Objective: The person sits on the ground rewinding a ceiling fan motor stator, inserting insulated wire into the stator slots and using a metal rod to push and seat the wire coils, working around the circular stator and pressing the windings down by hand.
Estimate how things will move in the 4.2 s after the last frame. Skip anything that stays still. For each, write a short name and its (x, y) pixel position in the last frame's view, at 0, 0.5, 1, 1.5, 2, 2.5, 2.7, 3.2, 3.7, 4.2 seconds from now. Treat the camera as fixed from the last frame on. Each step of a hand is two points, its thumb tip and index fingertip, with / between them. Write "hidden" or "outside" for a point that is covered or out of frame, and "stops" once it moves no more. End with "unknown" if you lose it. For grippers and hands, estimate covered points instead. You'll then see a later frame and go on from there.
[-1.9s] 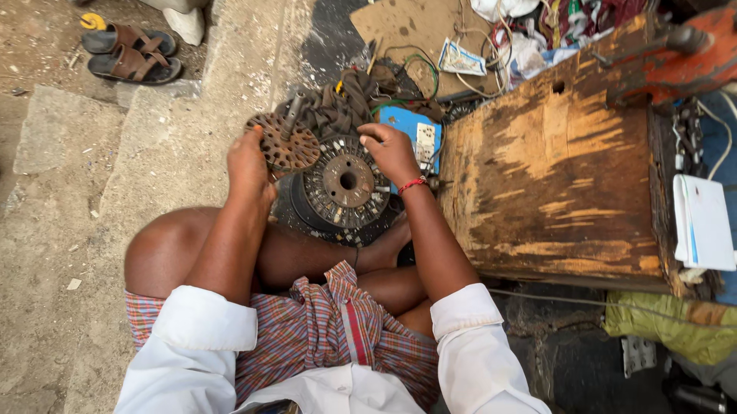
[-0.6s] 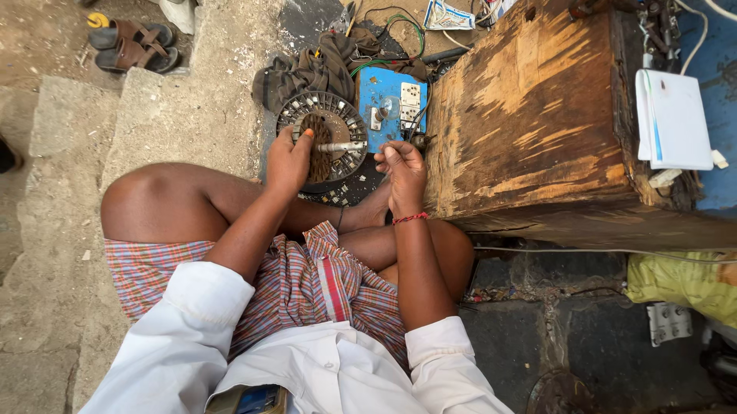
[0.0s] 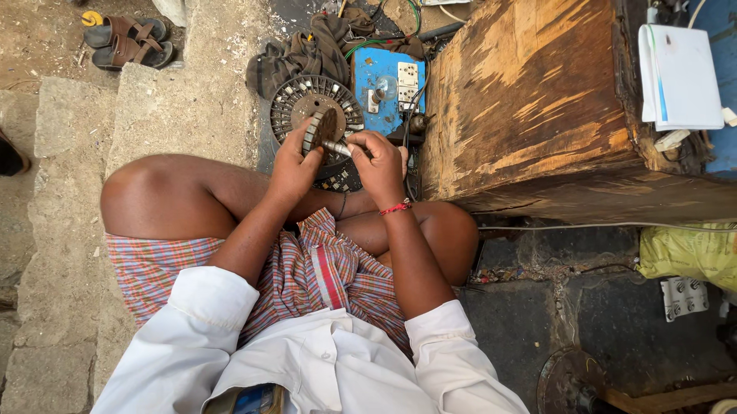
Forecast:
rusty slotted stator core with metal shaft: (318, 133) (328, 136) (324, 135) (328, 134) (333, 136) (330, 137) (335, 138) (335, 137) (339, 138) (340, 140)
left hand: (317, 150)/(312, 119) (322, 157)/(327, 123) (315, 153)/(321, 125) (321, 155)/(325, 130) (327, 157)/(331, 130) (326, 156)/(325, 129) (331, 157)/(331, 131) (334, 156)/(333, 130) stops
right hand: (350, 147)/(350, 142) (348, 146)/(344, 139) (338, 146)/(335, 141) (342, 152)/(340, 144) (343, 164)/(336, 144) (336, 153)/(336, 142) (344, 155)/(344, 143) (342, 159)/(339, 142) (347, 152)/(349, 145) (340, 152)/(339, 155)

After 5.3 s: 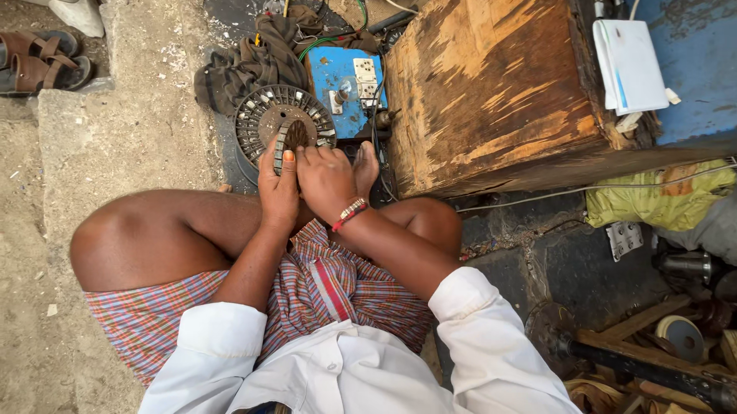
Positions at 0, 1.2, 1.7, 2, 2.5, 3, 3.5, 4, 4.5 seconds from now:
rusty slotted stator core with metal shaft: (290, 145) (290, 157) (291, 160) (289, 156) (293, 157) (293, 158) (293, 155) (292, 157) (293, 163)
left hand: (289, 151)/(282, 133) (292, 168)/(282, 146) (294, 173)/(282, 150) (289, 170)/(279, 149) (296, 170)/(285, 150) (295, 171)/(285, 151) (295, 165)/(285, 145) (295, 167)/(285, 147) (297, 173)/(285, 152)
right hand: (304, 164)/(303, 147) (301, 165)/(304, 164) (306, 174)/(311, 172) (304, 179)/(301, 162) (305, 180)/(305, 162) (307, 174)/(305, 168) (306, 167)/(309, 172) (308, 170)/(313, 175) (308, 176)/(315, 178)

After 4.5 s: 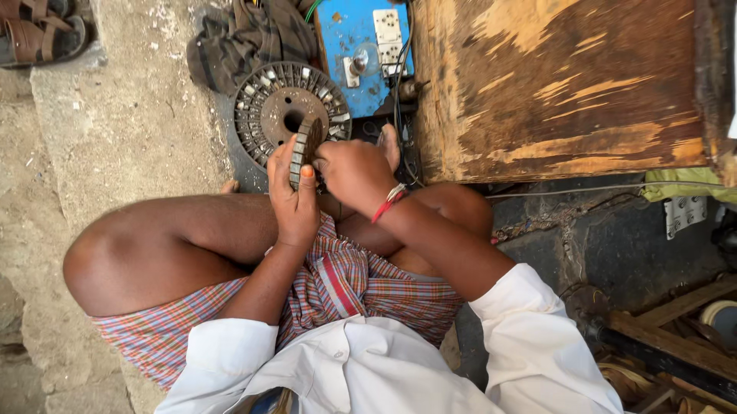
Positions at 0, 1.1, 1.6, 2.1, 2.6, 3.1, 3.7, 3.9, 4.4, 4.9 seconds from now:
rusty slotted stator core with metal shaft: (305, 149) (292, 128) (292, 118) stops
left hand: (308, 166)/(295, 139) (279, 112)/(285, 96) (290, 120)/(282, 95) (294, 123)/(286, 100) (294, 124)/(281, 101) (300, 130)/(287, 105) (296, 128)/(283, 104) (294, 125)/(282, 101) (285, 122)/(277, 98) (294, 124)/(285, 99)
right hand: (323, 161)/(331, 163) (304, 138)/(315, 134) (302, 143)/(304, 131) (309, 144)/(307, 133) (308, 133)/(313, 133) (309, 136)/(316, 141) (307, 136)/(312, 136) (307, 147)/(307, 133) (303, 144)/(301, 125) (306, 137)/(316, 133)

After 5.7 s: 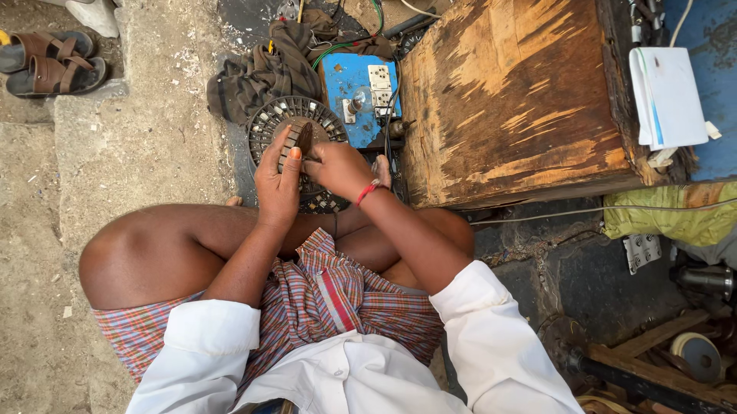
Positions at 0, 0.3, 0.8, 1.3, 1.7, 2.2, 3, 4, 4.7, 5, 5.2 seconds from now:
rusty slotted stator core with metal shaft: (296, 147) (292, 149) (286, 150) (299, 151) (299, 150) (299, 151) (295, 144) (309, 145) (315, 146) stops
left hand: (296, 150)/(288, 129) (287, 148)/(282, 129) (263, 131)/(271, 119) (270, 133)/(277, 131) (270, 132)/(277, 130) (275, 136)/(278, 133) (282, 135)/(278, 121) (304, 150)/(303, 129) (316, 152)/(313, 133) stops
right hand: (301, 166)/(319, 167) (314, 148)/(308, 162) (330, 148)/(305, 150) (308, 152)/(304, 149) (304, 149)/(304, 147) (315, 155)/(319, 155) (355, 170)/(357, 163) (327, 164)/(328, 164) (331, 168)/(337, 164) (346, 186)/(352, 182) (328, 164)/(333, 159)

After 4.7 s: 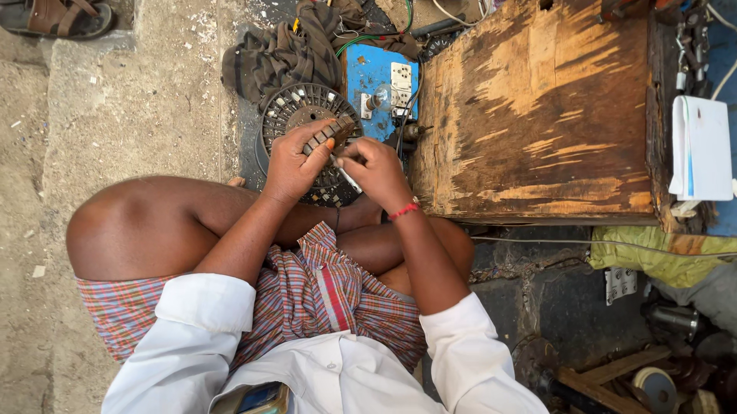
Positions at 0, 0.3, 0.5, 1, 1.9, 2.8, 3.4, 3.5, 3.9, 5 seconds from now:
rusty slotted stator core with metal shaft: (327, 137) (329, 134) (329, 134) (320, 145) (318, 143) (312, 140) stops
left hand: (327, 143)/(328, 123) (330, 140)/(328, 120) (326, 142)/(326, 121) (288, 119)/(299, 118) (290, 117)/(300, 115) (289, 109)/(269, 108) (293, 113)/(285, 103) stops
right hand: (339, 161)/(346, 158) (353, 182)/(359, 178) (337, 157)/(343, 153) (347, 147)/(349, 143) (329, 154)/(328, 145) (327, 148)/(327, 138) (324, 143)/(327, 138) (324, 147)/(325, 140) (322, 144)/(321, 141) (320, 148)/(318, 142)

